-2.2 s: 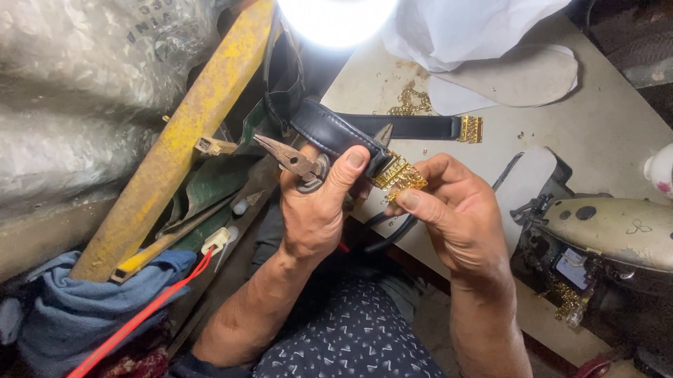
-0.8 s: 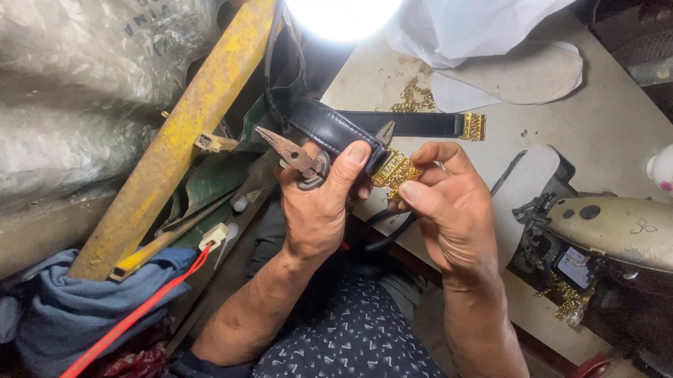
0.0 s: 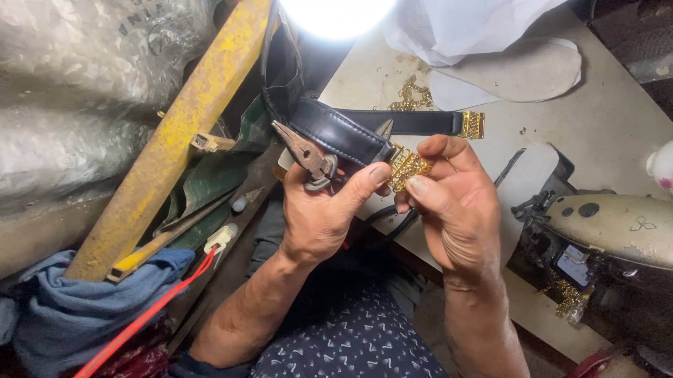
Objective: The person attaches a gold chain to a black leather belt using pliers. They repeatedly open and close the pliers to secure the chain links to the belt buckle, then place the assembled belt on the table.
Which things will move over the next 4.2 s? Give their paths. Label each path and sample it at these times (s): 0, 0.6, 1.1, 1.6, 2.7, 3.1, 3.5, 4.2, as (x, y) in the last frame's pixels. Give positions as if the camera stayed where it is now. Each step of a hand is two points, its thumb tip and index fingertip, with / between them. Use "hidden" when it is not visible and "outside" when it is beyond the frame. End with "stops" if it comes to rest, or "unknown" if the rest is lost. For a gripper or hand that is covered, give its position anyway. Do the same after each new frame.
rusty needle-nose pliers: (312, 159) (314, 160) (317, 163) (320, 169) (339, 195) (325, 183) (323, 176) (316, 179)
left hand: (388, 168)/(375, 158) (389, 172)/(375, 158) (390, 173)/(375, 161) (385, 173)/(370, 152) (382, 173)/(360, 162) (383, 172)/(360, 153) (392, 177)/(374, 178) (378, 174)/(367, 170)
right hand: (414, 182)/(426, 147) (414, 181)/(421, 155) (411, 180)/(426, 146) (409, 175)/(427, 146) (409, 175)/(429, 145) (406, 183)/(435, 151) (406, 190)/(437, 156) (398, 182)/(403, 164)

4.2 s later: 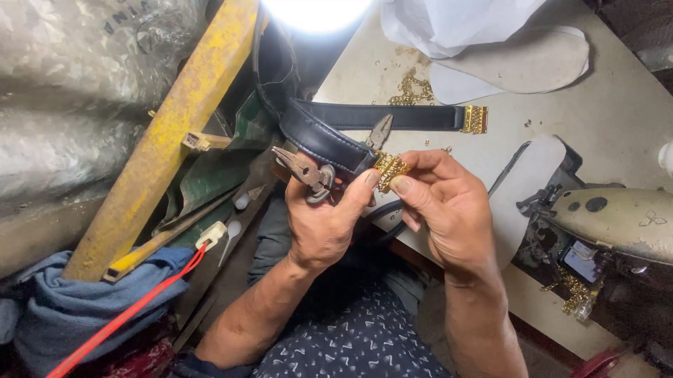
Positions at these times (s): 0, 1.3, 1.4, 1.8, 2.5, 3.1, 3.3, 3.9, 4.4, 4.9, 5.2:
rusty needle-nose pliers: (312, 176) (311, 167) (311, 167) (315, 166) (329, 183) (310, 165) (316, 175) (312, 163) (310, 165) (315, 168) (318, 177)
right hand: (396, 178)/(401, 159) (409, 182)/(416, 165) (410, 182)/(416, 167) (410, 175)/(416, 165) (400, 177)/(411, 155) (399, 181)/(404, 159) (403, 183)/(405, 165) (403, 191)/(394, 175) (400, 188)/(387, 168) (404, 186)/(384, 168) (396, 188)/(391, 171)

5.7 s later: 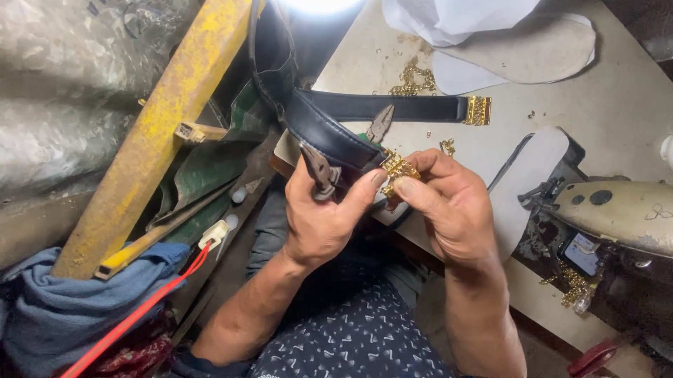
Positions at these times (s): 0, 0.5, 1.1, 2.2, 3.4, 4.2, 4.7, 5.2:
black leather belt with gold chain ends: (309, 120) (309, 116) (310, 128) (307, 123) (376, 183) (382, 183) (344, 157) (340, 151)
rusty needle-nose pliers: (321, 173) (319, 166) (329, 190) (312, 168) (345, 246) (355, 244) (319, 240) (299, 239)
left hand: (383, 166)/(359, 150) (381, 166)/(362, 157) (369, 181)/(351, 166) (374, 177)/(362, 174) (387, 242)/(375, 230) (397, 244)/(379, 236) (365, 239)/(349, 234) (342, 237)/(331, 229)
right hand: (399, 183)/(398, 171) (397, 187)/(395, 166) (398, 175)/(399, 162) (401, 191)/(400, 161) (524, 272)/(515, 265) (521, 279)/(503, 273) (510, 271)/(496, 265) (588, 309)/(608, 310)

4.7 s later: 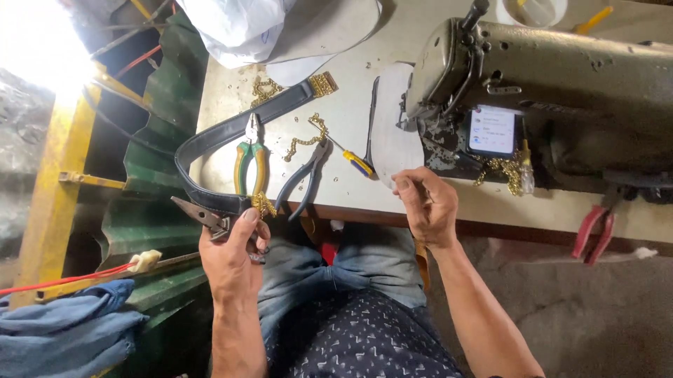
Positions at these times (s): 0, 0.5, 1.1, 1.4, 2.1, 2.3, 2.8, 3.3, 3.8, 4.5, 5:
black leather belt with gold chain ends: (192, 150) (191, 149) (204, 138) (206, 137) (205, 136) (205, 135) (206, 134) (206, 135) (205, 136) (166, 121) (171, 127)
rusty needle-nose pliers: (213, 223) (200, 229) (198, 208) (196, 202) (200, 199) (200, 198) (204, 197) (204, 199) (203, 201) (188, 148) (173, 142)
left hand: (256, 208)/(244, 211) (237, 214)/(232, 215) (235, 192)/(223, 186) (233, 187)/(219, 186) (236, 184)/(223, 180) (237, 184)/(224, 179) (239, 184)/(225, 176) (239, 185)/(231, 185) (239, 186)/(234, 193) (238, 133)/(231, 144) (217, 123)/(214, 130)
right hand: (402, 178)/(393, 181) (491, 173)/(508, 164) (487, 154)/(509, 144) (488, 154)/(510, 142) (486, 154)/(506, 143) (486, 154)/(507, 142) (486, 153)/(508, 142) (487, 154)/(507, 142) (489, 154)/(507, 142) (251, 107)/(239, 114) (244, 118)/(241, 111)

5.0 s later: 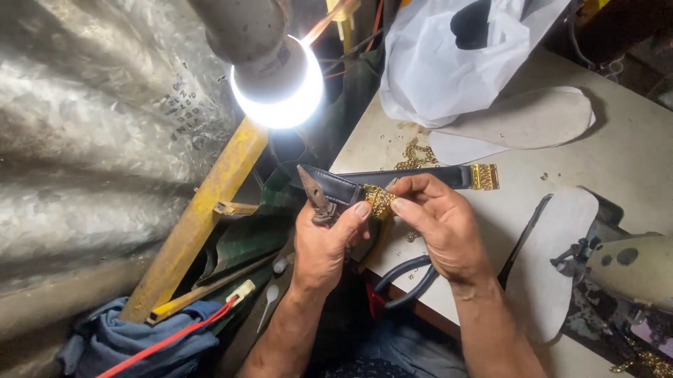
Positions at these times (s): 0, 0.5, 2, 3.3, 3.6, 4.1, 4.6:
left hand: (373, 203)/(362, 203) (374, 195)/(365, 201) (373, 208)/(361, 204) (364, 209)/(352, 214) (366, 207)/(357, 213) (366, 207)/(355, 223) (369, 209)/(358, 216)
right hand: (397, 202)/(395, 188) (394, 206)/(391, 188) (395, 210)/(398, 186) (392, 215)/(395, 196) (393, 216)/(395, 199) (392, 222)/(395, 201) (396, 212)/(396, 194)

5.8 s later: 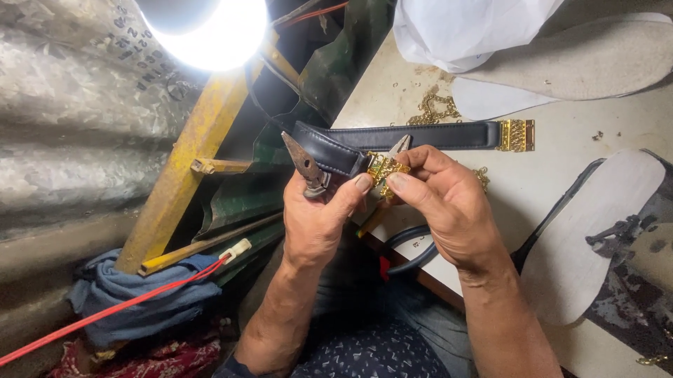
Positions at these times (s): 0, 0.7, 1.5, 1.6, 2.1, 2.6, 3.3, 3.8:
black leather belt with gold chain ends: (316, 141) (310, 141) (311, 144) (309, 145) (304, 144) (306, 145) (303, 143) (300, 143)
rusty needle-nose pliers: (311, 172) (304, 170) (311, 176) (304, 175) (297, 174) (302, 179) (294, 170) (292, 170)
left hand: (365, 179)/(355, 176) (361, 177)/(350, 183) (363, 188)/(353, 163) (352, 178)/(346, 199) (349, 172)/(345, 195) (355, 177)/(349, 167) (345, 171)/(342, 191) (341, 168)/(339, 188)
right hand: (394, 179)/(392, 170) (396, 178)/(393, 166) (391, 181)/(391, 168) (386, 183)/(387, 171) (379, 183)/(389, 168) (377, 186)/(373, 167) (385, 179)/(380, 166) (383, 179)/(387, 167)

